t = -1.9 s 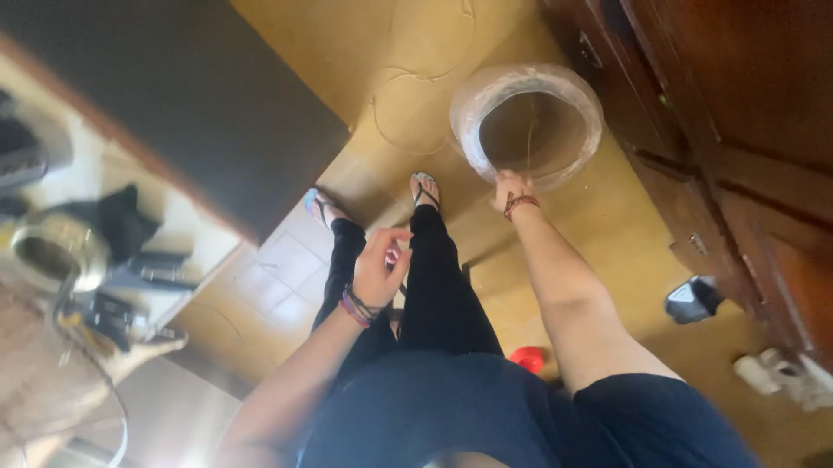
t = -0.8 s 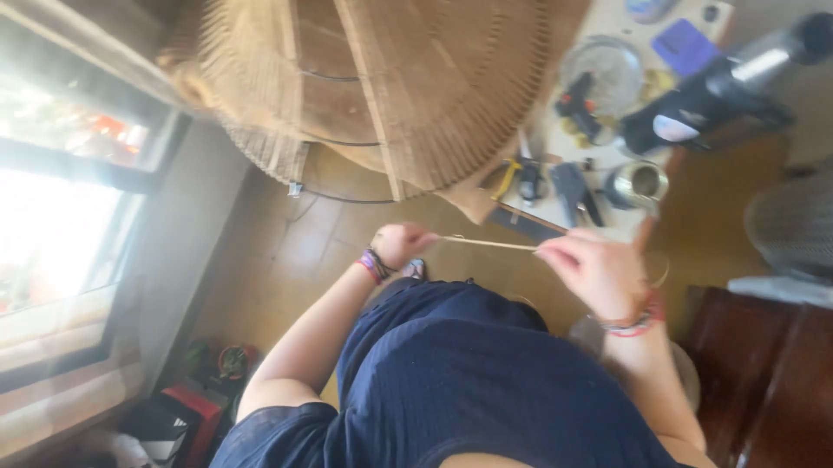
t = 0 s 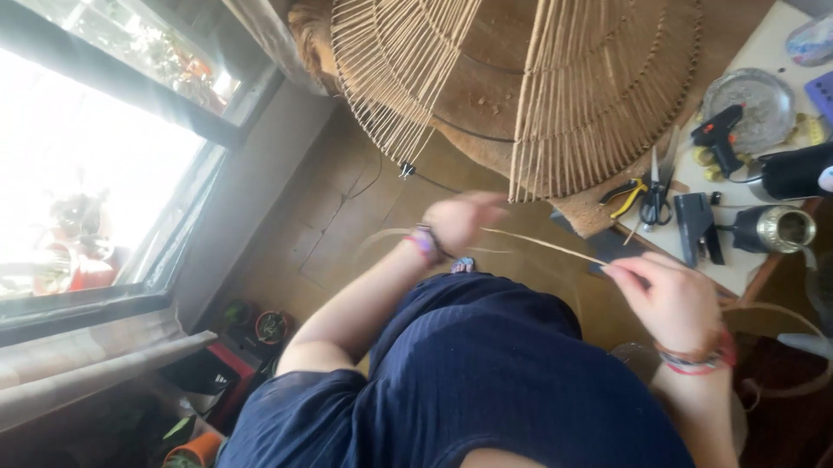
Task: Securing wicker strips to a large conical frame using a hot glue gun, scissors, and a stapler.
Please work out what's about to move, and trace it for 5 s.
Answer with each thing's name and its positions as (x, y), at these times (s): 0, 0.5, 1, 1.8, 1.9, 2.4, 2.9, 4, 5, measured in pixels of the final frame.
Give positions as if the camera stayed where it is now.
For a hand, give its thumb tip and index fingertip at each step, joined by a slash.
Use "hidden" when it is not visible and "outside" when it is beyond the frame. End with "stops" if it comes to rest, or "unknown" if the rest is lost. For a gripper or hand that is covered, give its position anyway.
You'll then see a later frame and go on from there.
tan wicker strip: (547, 244) (563, 249) (579, 259) (550, 248) (547, 217) (543, 242) (548, 242) (558, 241) (576, 185)
left hand: (496, 218)/(501, 200) (515, 229)/(515, 215) (544, 260)/(564, 224) (422, 217)/(412, 220) (422, 221)/(416, 225) (433, 220)/(418, 218) (434, 215)/(418, 217) (423, 204)/(413, 207) (559, 185)/(560, 200)
right hand: (619, 271)/(615, 265) (621, 274)/(623, 268) (610, 280)/(606, 275) (691, 320)/(699, 312) (687, 319)/(696, 310) (671, 311)/(676, 300) (690, 299)/(695, 291) (692, 283)/(699, 291) (639, 213)/(655, 206)

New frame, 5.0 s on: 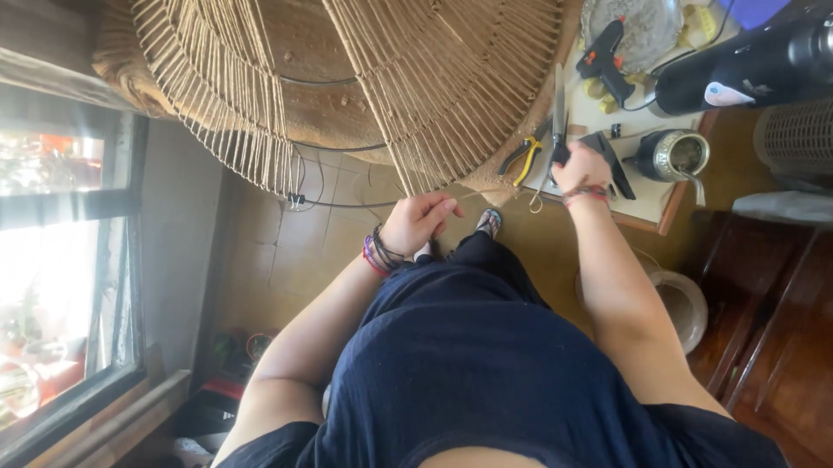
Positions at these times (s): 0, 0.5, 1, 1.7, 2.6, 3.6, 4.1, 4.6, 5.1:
tan wicker strip: (466, 196) (476, 206) (492, 232) (624, 304) (526, 176) (472, 203) (332, 260) (325, 255) (346, 229)
black-handled scissors: (561, 140) (560, 227) (575, 270) (629, 322) (573, 162) (539, 199) stops
yellow and black pliers: (525, 153) (525, 153) (525, 153) (525, 153) (544, 171) (485, 198) (424, 227) (409, 238) (416, 221)
left hand: (449, 204)/(457, 216) (456, 212)/(468, 223) (462, 233)/(466, 228) (610, 294)/(609, 308) (532, 193)/(524, 190) (497, 224)/(473, 207) (332, 274)/(348, 269) (334, 264)/(346, 265) (361, 235)/(362, 242)
right hand: (554, 165)/(568, 150) (550, 244)/(534, 222) (546, 289)/(556, 264) (587, 338)/(597, 310) (566, 183)/(581, 168) (491, 233)/(483, 241) (436, 244)/(422, 231) (423, 242)/(405, 227) (431, 225)/(415, 214)

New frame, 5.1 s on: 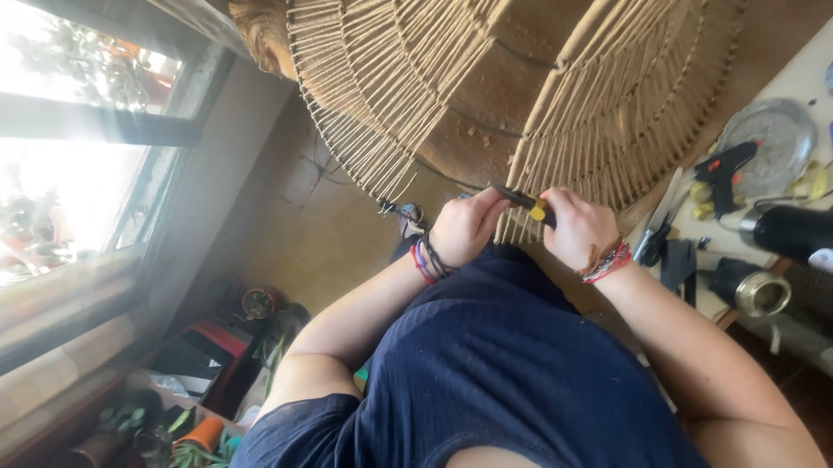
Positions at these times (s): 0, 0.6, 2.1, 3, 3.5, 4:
tan wicker strip: (492, 190) (504, 171) (390, 185) (398, 215) (393, 218) (393, 221)
yellow and black pliers: (535, 208) (545, 192) (466, 241) (446, 225) (441, 228) (439, 225)
left hand: (510, 202)/(502, 211) (516, 191)/(520, 186) (392, 201)/(391, 191) (412, 224)/(411, 220) (407, 226)/(405, 223) (404, 227)/(405, 222)
right hand: (550, 218)/(541, 199) (555, 204)/(546, 183) (479, 265)/(464, 236) (467, 234)/(468, 220) (463, 238)/(465, 222) (460, 236)/(462, 218)

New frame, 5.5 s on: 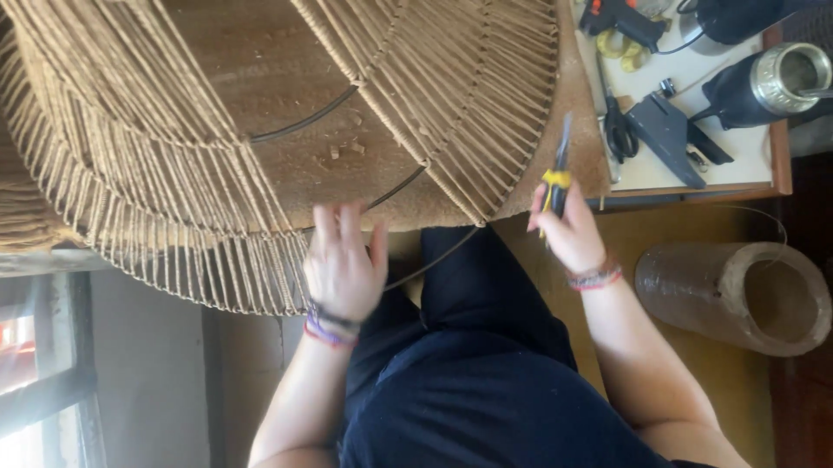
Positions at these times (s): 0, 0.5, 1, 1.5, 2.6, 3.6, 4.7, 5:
tan wicker strip: hidden (520, 210) (427, 243) (566, 137) (558, 148) (503, 175) (384, 328) (372, 330)
yellow and black pliers: (557, 179) (580, 164) stops
black and orange hot glue gun: (614, 16) (614, 16) outside outside (663, 138) (636, 160) (484, 240) (472, 257)
left hand: (383, 220)/(368, 207) (517, 223)/(532, 225) (427, 260)/(441, 256) (561, 155)/(580, 158) (555, 166)/(577, 173) (565, 174)/(564, 166) (431, 326)/(418, 329) (389, 329)/(401, 319)
right hand: (535, 214)/(541, 183) (631, 66)/(637, 55) (663, 6)/outside outside (670, 164)/(707, 114) (626, 187)/(643, 151) (490, 266)/(474, 243) (477, 280)/(468, 253)

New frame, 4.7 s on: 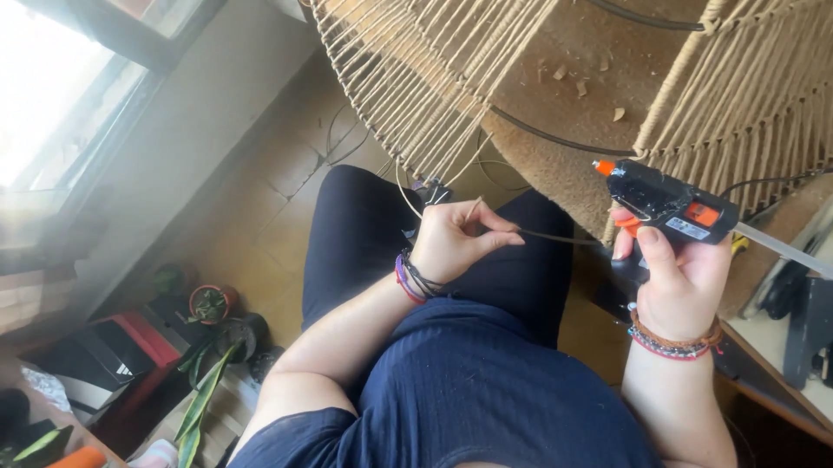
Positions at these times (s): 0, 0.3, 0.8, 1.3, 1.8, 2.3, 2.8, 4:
tan wicker strip: (474, 208) (465, 201) (456, 194) (455, 195) (456, 191) (459, 191) (466, 212) (501, 207)
black and orange hot glue gun: (666, 204) (631, 211) (616, 214) (616, 213) (619, 212) (628, 214) (625, 215) (566, 223)
left hand: (515, 241)/(502, 234) (484, 211)/(496, 214) (491, 225)/(475, 223) (487, 228)/(486, 216) (495, 237)/(481, 206) (501, 223)/(508, 215) (496, 214)/(475, 229) (534, 236)/(517, 224)
right hand: (643, 231)/(649, 201) (609, 235)/(629, 206) (591, 240)/(630, 210) (594, 237)/(628, 210) (598, 236)/(628, 214) (607, 236)/(635, 213) (603, 238)/(633, 216) (556, 248)/(582, 213)

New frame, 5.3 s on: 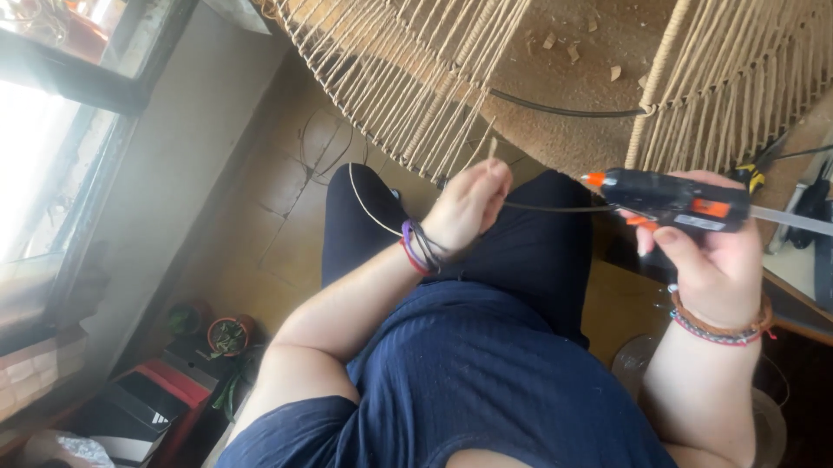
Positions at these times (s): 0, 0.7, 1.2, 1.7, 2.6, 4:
tan wicker strip: (492, 153) (530, 173) (546, 183) (548, 183) (551, 188) (573, 125)
black and orange hot glue gun: (670, 200) (662, 201) (636, 209) (632, 208) (638, 209) outside
left hand: (498, 169)/(503, 191) (522, 197)/(535, 183) (533, 207)/(541, 187) (531, 207)/(543, 187) (534, 212)/(545, 193) (566, 145)/(571, 126)
right hand: (654, 234)/(674, 180) (644, 233)/(670, 185) (632, 225)/(664, 205) (628, 225)/(660, 206) (630, 224)/(664, 208) (787, 123)/(794, 94)

